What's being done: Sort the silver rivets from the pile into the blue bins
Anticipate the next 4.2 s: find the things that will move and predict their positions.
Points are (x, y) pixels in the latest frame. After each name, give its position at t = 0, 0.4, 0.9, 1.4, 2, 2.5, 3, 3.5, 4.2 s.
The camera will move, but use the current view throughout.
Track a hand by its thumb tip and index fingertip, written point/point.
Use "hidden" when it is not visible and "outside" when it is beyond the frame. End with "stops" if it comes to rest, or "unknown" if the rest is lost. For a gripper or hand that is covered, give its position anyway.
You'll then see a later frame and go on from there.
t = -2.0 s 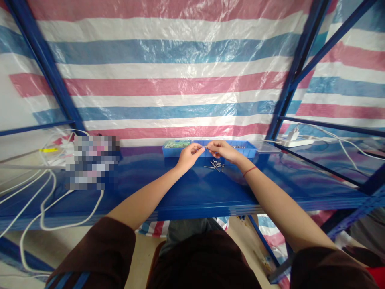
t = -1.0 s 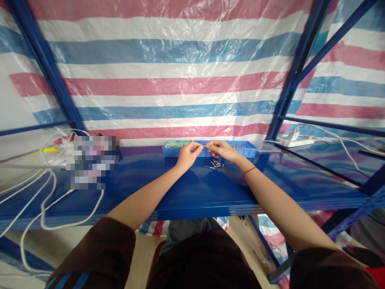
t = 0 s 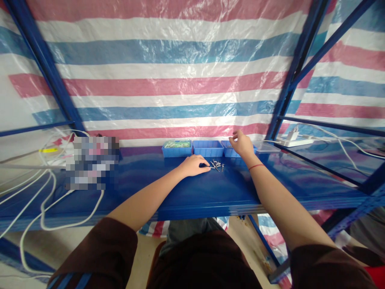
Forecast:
silver rivet: (211, 167) (207, 155) (205, 151) (205, 150) (205, 145) (227, 137) (228, 139) hidden hidden
silver rivet: hidden hidden hidden hidden hidden hidden (212, 167) (203, 151) (203, 149)
left hand: (210, 168)/(210, 167) (204, 156)/(205, 158) (203, 152)/(203, 148) (204, 150)/(203, 150) (202, 150)/(202, 149) (210, 164)/(214, 161) (211, 167)/(212, 169) (201, 152)/(203, 153) (204, 151)/(203, 151)
right hand: (230, 138)/(231, 135) (211, 153)/(211, 157) (205, 155)/(205, 157) (205, 154)/(205, 157) (206, 147)/(206, 147) (230, 139)/(229, 139) (229, 140)/(229, 138) (207, 152)/(204, 152) (206, 149)/(204, 150)

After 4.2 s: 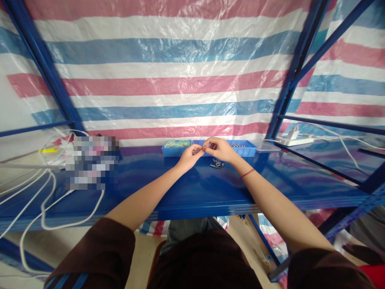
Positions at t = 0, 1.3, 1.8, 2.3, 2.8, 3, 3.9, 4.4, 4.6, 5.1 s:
silver rivet: hidden (205, 151) (203, 149) (201, 147) (203, 147) (209, 142) hidden hidden hidden hidden
silver rivet: hidden hidden hidden hidden hidden hidden (211, 163) (203, 151) stops
left hand: (204, 151)/(203, 150) (203, 154)/(205, 152) (202, 150)/(204, 150) (203, 149)/(202, 149) (201, 147)/(200, 146) (203, 150)/(203, 147) (209, 166)/(213, 165) (202, 153)/(203, 150) (202, 153)/(202, 151) (205, 154)/(203, 153)
right hand: (206, 149)/(204, 149) (215, 148)/(213, 148) (203, 147)/(203, 148) (201, 147)/(201, 146) (203, 148)/(201, 151) (211, 141)/(211, 146) (224, 141)/(223, 147) (205, 156)/(202, 154) (202, 152)/(202, 152) (202, 151)/(202, 151)

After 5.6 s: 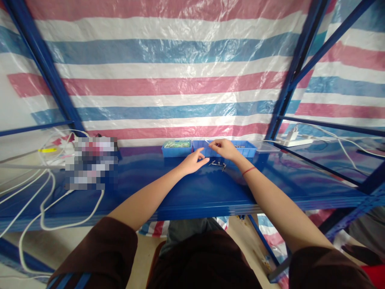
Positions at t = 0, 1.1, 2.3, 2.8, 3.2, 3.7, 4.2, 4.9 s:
silver rivet: hidden (204, 157) (204, 149) (214, 138) hidden hidden hidden hidden
silver rivet: hidden hidden hidden hidden (212, 164) (207, 157) (204, 150) (202, 149)
left hand: (209, 160)/(207, 150) (200, 157)/(205, 154) (201, 149)/(202, 149) (207, 159)/(209, 155) (211, 166)/(215, 166) (206, 158)/(207, 161) (202, 150)/(204, 153) (205, 150)/(204, 151)
right hand: (211, 145)/(210, 149) (207, 161)/(205, 162) (204, 152)/(207, 151) (214, 138)/(216, 141) (235, 136)/(238, 135) (217, 149)/(212, 149) (205, 147)/(205, 150) (202, 148)/(201, 149)

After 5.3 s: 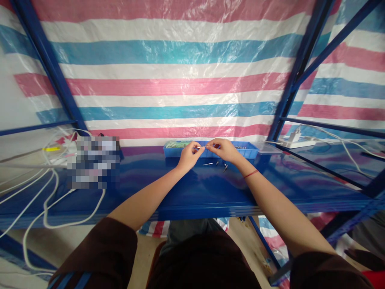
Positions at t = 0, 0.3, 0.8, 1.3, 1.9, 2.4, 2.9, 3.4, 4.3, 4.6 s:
silver rivet: (204, 147) (220, 138) hidden hidden hidden hidden hidden hidden hidden hidden
silver rivet: (209, 164) (209, 164) (210, 163) (204, 153) (206, 149) (204, 147) (205, 145) hidden hidden hidden
left hand: (204, 148)/(201, 149) (209, 157)/(210, 153) (209, 166)/(210, 169) (202, 157)/(208, 150) (207, 151)/(206, 155) (205, 149)/(203, 150) (204, 146)/(202, 148) (221, 173)/(225, 170) (215, 169)/(217, 166) (214, 170)/(217, 166)
right hand: (207, 147)/(206, 149) (222, 139)/(220, 143) (233, 141)/(234, 142) (211, 154)/(207, 156) (205, 148)/(207, 151) (206, 147)/(204, 147) (207, 146)/(206, 149) (237, 138)/(243, 135) (222, 156)/(220, 157) (221, 166)/(218, 163)

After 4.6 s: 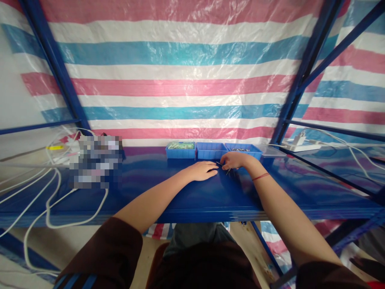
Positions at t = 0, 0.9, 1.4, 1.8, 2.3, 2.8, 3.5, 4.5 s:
silver rivet: (224, 166) (212, 160) (208, 153) (208, 151) (226, 141) hidden hidden hidden
silver rivet: hidden hidden (222, 170) (222, 170) (222, 170) (218, 169) (208, 151) (224, 143)
left hand: (217, 172)/(220, 169) (212, 162)/(210, 166) (208, 154)/(210, 157) (209, 154)/(207, 156) (214, 161)/(216, 152) (216, 168)/(216, 170) (209, 152)/(210, 154) (209, 155)/(208, 151)
right hand: (224, 168)/(221, 165) (213, 160)/(212, 162) (208, 153)/(208, 154) (209, 151)/(206, 152) (226, 142)/(224, 146) (226, 146)/(224, 146) (206, 149)/(207, 151) (225, 143)/(223, 147)

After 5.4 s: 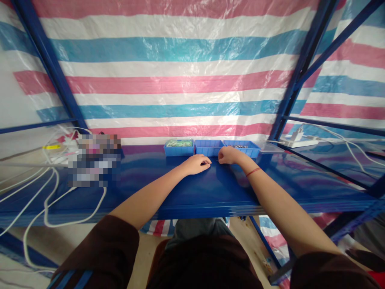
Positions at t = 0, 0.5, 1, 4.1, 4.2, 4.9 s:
blue bin of green parts: (179, 147) (179, 147) (179, 147) (173, 153) (173, 156) (215, 154)
silver rivet: (220, 161) (209, 154) (206, 151) hidden hidden hidden
left hand: (210, 166)/(212, 165) (210, 157)/(209, 162) (208, 154)/(206, 155) (180, 160)/(181, 147) (180, 164)/(182, 148) (210, 152)/(204, 137)
right hand: (221, 162)/(221, 162) (207, 154)/(208, 154) (207, 153)/(206, 154) (187, 163)/(181, 152) (184, 168)/(182, 150) (214, 153)/(220, 138)

